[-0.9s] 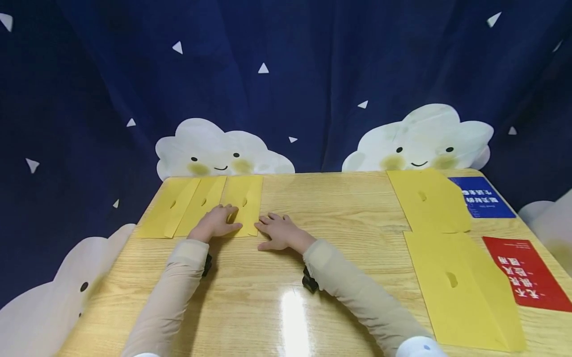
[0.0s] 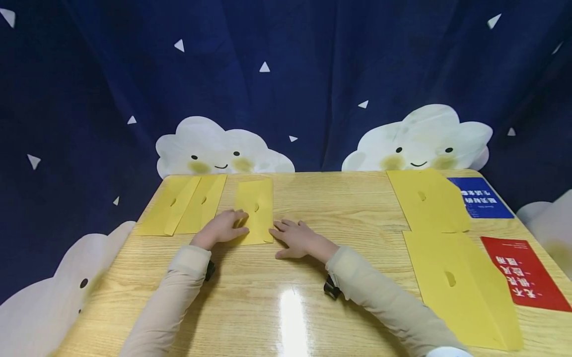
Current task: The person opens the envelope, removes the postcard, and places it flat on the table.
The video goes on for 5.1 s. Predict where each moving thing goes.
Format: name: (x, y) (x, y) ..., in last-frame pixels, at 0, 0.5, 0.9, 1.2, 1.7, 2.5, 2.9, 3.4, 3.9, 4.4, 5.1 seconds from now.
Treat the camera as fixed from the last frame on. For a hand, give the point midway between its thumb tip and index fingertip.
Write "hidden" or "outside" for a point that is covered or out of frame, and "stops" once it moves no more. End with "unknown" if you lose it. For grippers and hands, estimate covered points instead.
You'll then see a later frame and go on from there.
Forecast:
yellow envelope: (255, 210) (260, 215) (264, 219) (264, 219) (273, 223) (289, 233) (294, 237) (307, 245) (315, 252) (321, 256) (322, 256)
left hand: (250, 222) (256, 228) (258, 231) (261, 233) (269, 238) (284, 247) (289, 252) (297, 262) (304, 269) (311, 266) (329, 250)
right hand: (273, 242) (281, 248) (288, 252) (292, 255) (295, 253) (303, 241) (310, 247) (323, 256) (333, 263) (339, 268) (341, 268)

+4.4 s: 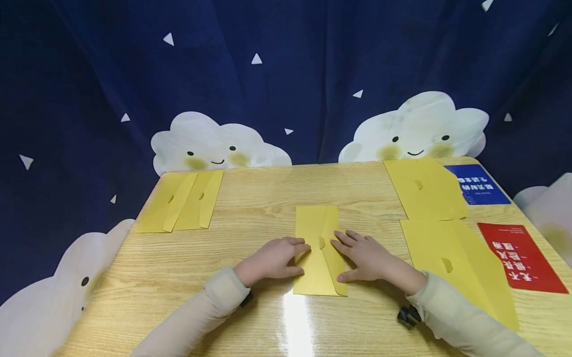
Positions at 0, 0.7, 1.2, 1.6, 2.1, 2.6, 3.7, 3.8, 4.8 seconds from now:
left hand: (309, 259) (326, 242) (327, 243) (324, 243) (324, 243) (323, 243) (324, 243) (324, 243) (329, 234)
right hand: (337, 259) (339, 260) (340, 259) (340, 260) (337, 259) (332, 255) (347, 252) (349, 254) (353, 256)

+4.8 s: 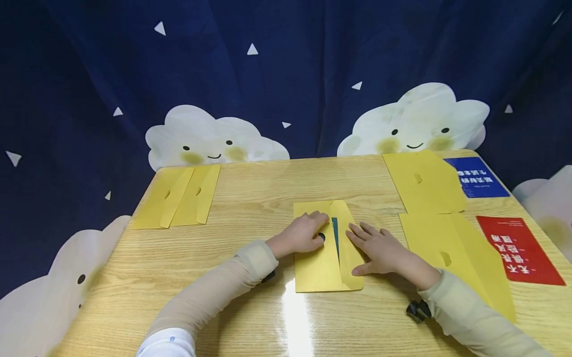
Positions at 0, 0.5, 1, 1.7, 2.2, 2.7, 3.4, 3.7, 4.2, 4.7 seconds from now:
dark green postcard: (336, 234) (336, 234) (336, 234) (336, 234) (336, 234) (336, 239) (337, 244) (340, 245) (343, 245) (345, 243)
left hand: (327, 229) (333, 231) (342, 236) (339, 231) stops

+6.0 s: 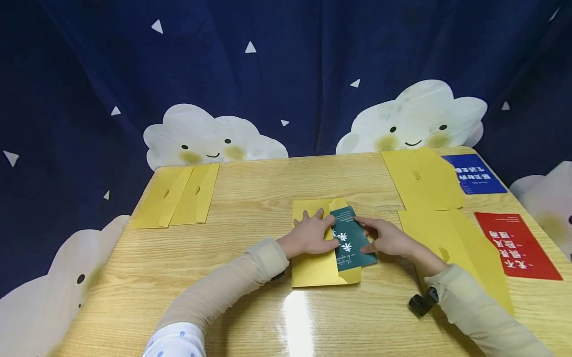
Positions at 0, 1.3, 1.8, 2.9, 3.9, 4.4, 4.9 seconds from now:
yellow envelope: (319, 242) (319, 242) (319, 243) hidden hidden (318, 205) (319, 194)
dark green postcard: (351, 238) (366, 229) (374, 227) (381, 208) (379, 186) (376, 182) (374, 178)
right hand: (359, 233) (380, 227) (391, 225) (400, 205) (396, 184) (393, 180) (391, 175)

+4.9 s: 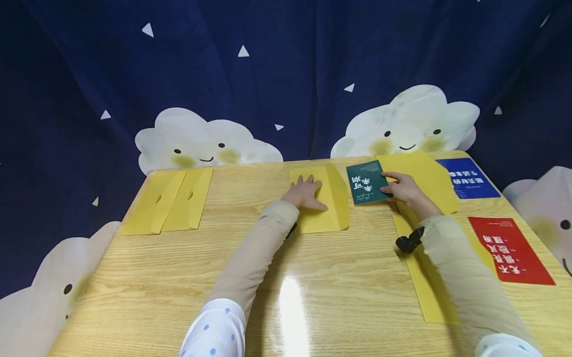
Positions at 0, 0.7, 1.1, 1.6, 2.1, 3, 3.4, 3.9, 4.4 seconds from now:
right hand: (386, 179) (379, 182) (380, 182) (361, 199) (337, 220) (280, 222) (257, 218) (227, 224) (209, 235)

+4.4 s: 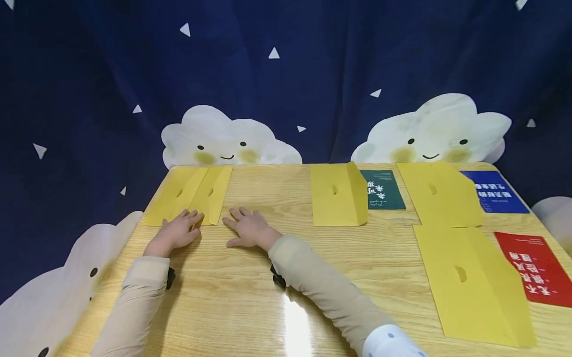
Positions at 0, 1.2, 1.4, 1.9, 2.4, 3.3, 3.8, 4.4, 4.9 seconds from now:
yellow envelope: (208, 195) (216, 198) (218, 198) (223, 202) (229, 204) (239, 213) (242, 217) (249, 222) (254, 228)
left hand: (205, 221) (212, 211) (212, 210) (216, 210) (223, 213) (231, 223) (235, 226) (242, 233) (247, 238)

